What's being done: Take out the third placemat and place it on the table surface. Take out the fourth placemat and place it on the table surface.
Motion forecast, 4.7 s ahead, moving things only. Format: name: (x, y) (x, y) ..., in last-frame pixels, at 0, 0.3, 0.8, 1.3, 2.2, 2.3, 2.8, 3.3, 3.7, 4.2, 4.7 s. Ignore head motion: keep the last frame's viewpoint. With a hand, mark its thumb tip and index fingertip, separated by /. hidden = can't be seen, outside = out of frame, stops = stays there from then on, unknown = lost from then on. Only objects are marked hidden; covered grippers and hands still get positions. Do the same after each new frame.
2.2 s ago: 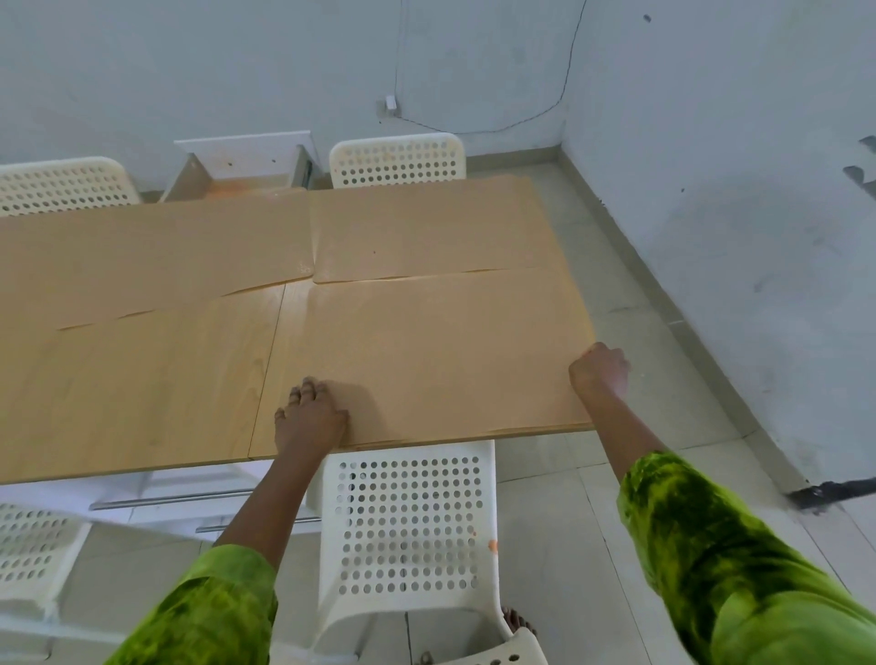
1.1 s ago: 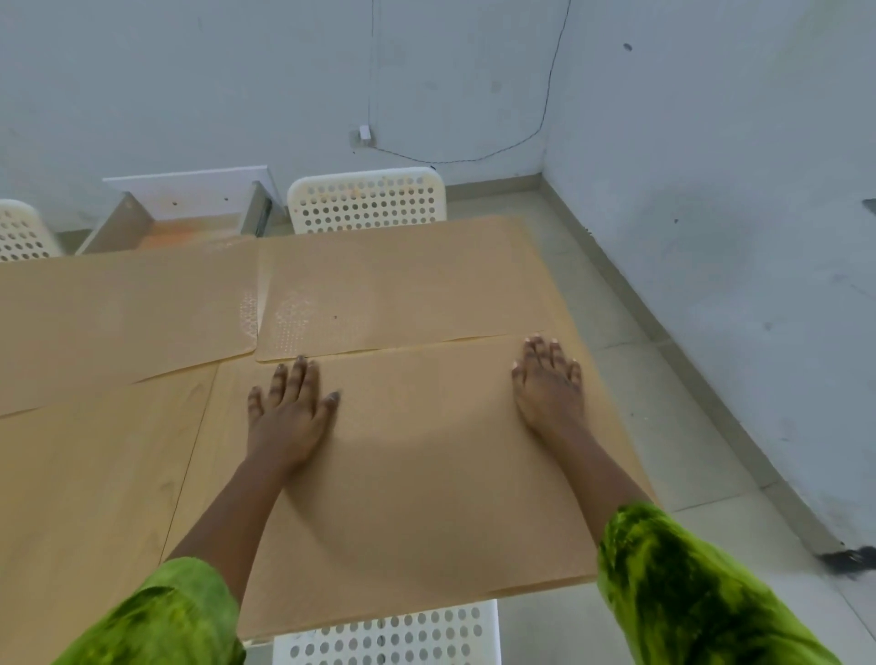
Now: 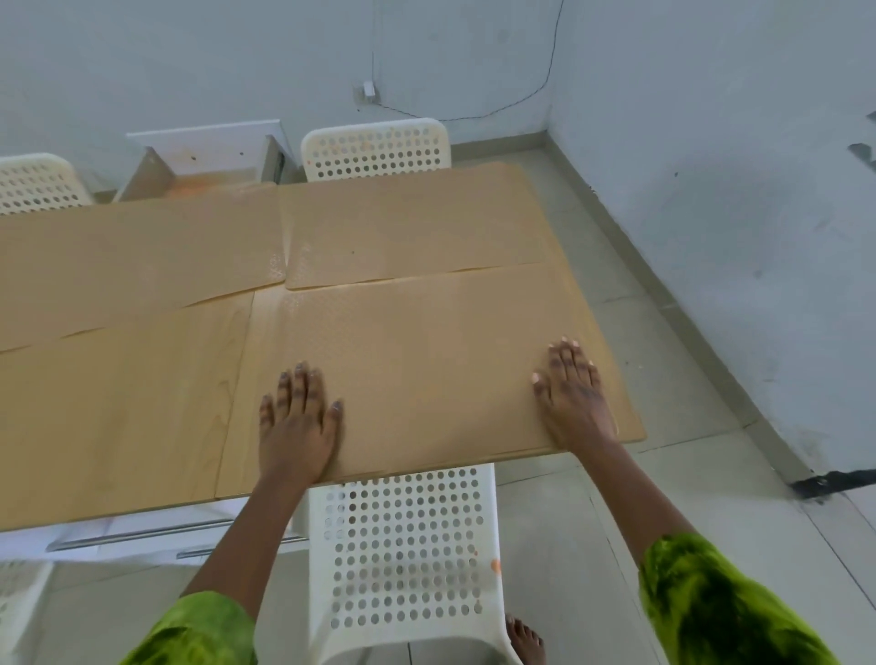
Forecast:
tan placemat: (148, 258) (148, 258) (148, 258) (148, 258) (148, 258) (148, 258) (152, 250) (109, 291) (102, 302) (103, 306) outside
left hand: (336, 400)/(311, 366) (334, 401)/(310, 365) (283, 466)/(299, 451) outside outside outside (25, 299)/(30, 311) outside outside outside outside
right hand: (540, 375)/(555, 344) (528, 372)/(544, 342) (454, 451)/(439, 430) (206, 515)/(174, 511) (155, 310)/(134, 307) (173, 297)/(162, 295) (188, 285)/(199, 285) (207, 275)/(230, 270) (206, 285)/(244, 276) (203, 288)/(211, 284) (68, 328)/(39, 327)

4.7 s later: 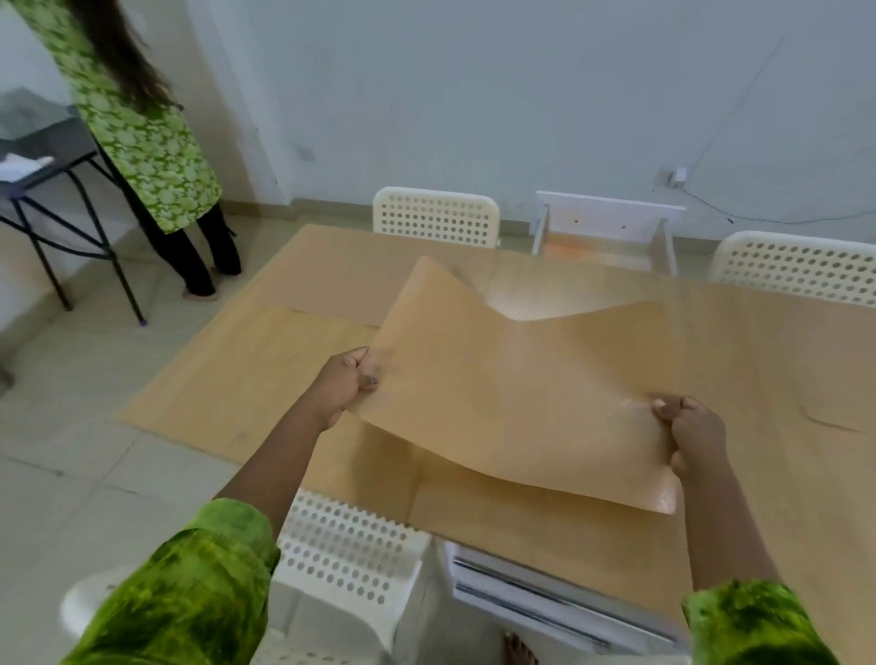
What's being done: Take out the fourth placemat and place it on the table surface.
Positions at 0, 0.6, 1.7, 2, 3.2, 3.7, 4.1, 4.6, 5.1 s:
tan placemat: (513, 398) (283, 440) (295, 392) (289, 390) stops
left hand: (373, 387)/(397, 357) (102, 456)/(127, 419) (179, 399)/(170, 392) (166, 399)/(165, 391) (169, 400)/(166, 390) (168, 397)/(166, 386) (224, 359)/(225, 340) (295, 340)/(316, 322) (272, 331)/(281, 310)
right hand: (655, 404)/(660, 403) (437, 432)/(426, 429) (401, 444)/(414, 429) (393, 435)/(408, 421) (397, 439)/(410, 431) (396, 438)/(411, 432) (353, 400)/(367, 385) (311, 341)/(332, 325) (371, 344)/(398, 333)

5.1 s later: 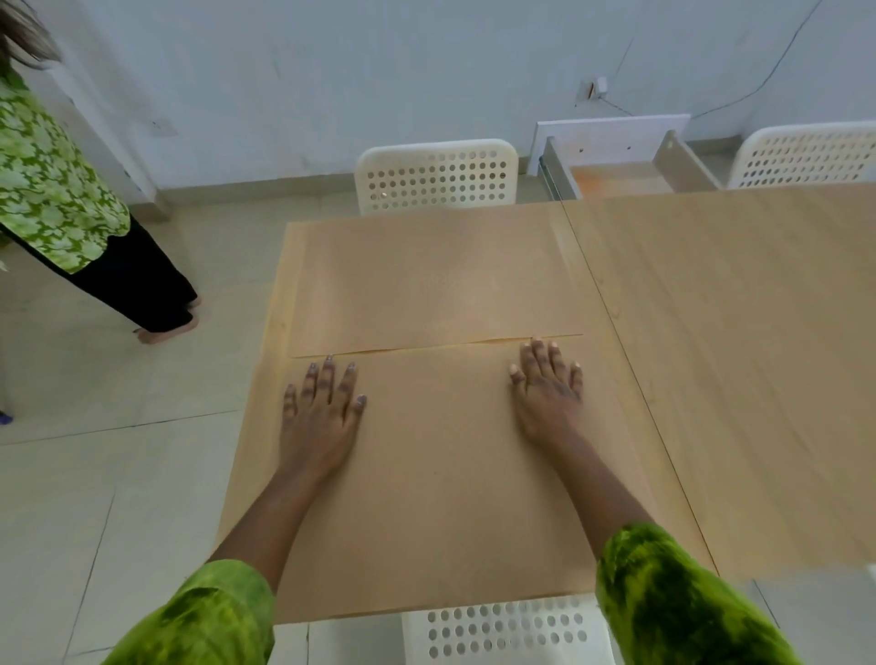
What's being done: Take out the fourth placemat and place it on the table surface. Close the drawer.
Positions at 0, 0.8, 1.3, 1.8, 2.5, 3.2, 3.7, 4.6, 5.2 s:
left hand: (360, 394)/(349, 359) (426, 500)/(401, 465) (377, 498)/(348, 447) (354, 498)/(330, 445) (396, 502)/(361, 439) (396, 500)/(360, 454) (392, 504)/(360, 449) (174, 530)/(192, 506) outside
right hand: (516, 367)/(529, 340) (486, 475)/(497, 428) (529, 460)/(541, 419) (551, 456)/(559, 415) (520, 473)/(528, 424) (562, 483)/(567, 434) (563, 484)/(564, 436) (389, 503)/(364, 493) (119, 410)/(79, 395)

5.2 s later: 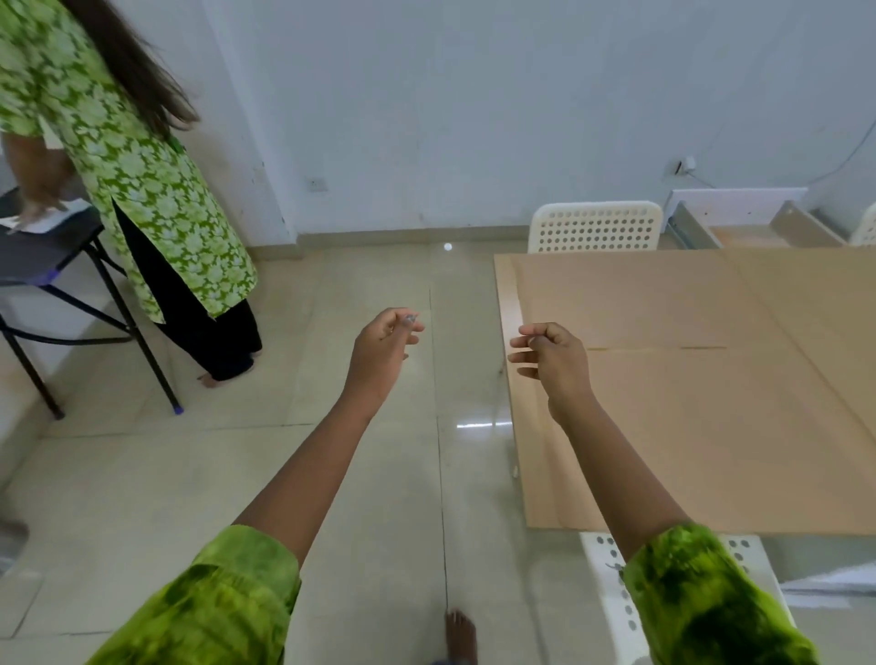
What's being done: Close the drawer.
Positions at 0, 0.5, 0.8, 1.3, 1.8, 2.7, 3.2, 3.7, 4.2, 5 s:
white drawer: (746, 224) (746, 224) (746, 224) (746, 224) (746, 224) (746, 224) (746, 224) (757, 224) (777, 262) (791, 297)
left hand: (407, 314)/(421, 316) (404, 154)/(416, 157) (422, 114)/(432, 116) (477, 91)/(483, 92) (539, 77)/(546, 83) (711, 67)/(714, 73) (754, 148)/(749, 163) (804, 163)/(785, 190) (845, 196)/(824, 224) outside/(850, 266)
right hand: (539, 345)/(520, 333) (498, 188)/(484, 176) (492, 143)/(482, 134) (525, 124)/(516, 113) (576, 111)/(571, 100) (708, 108)/(710, 99) (722, 162)/(721, 161) (722, 186)/(720, 194) (746, 208)/(734, 231) (780, 232)/(779, 258)

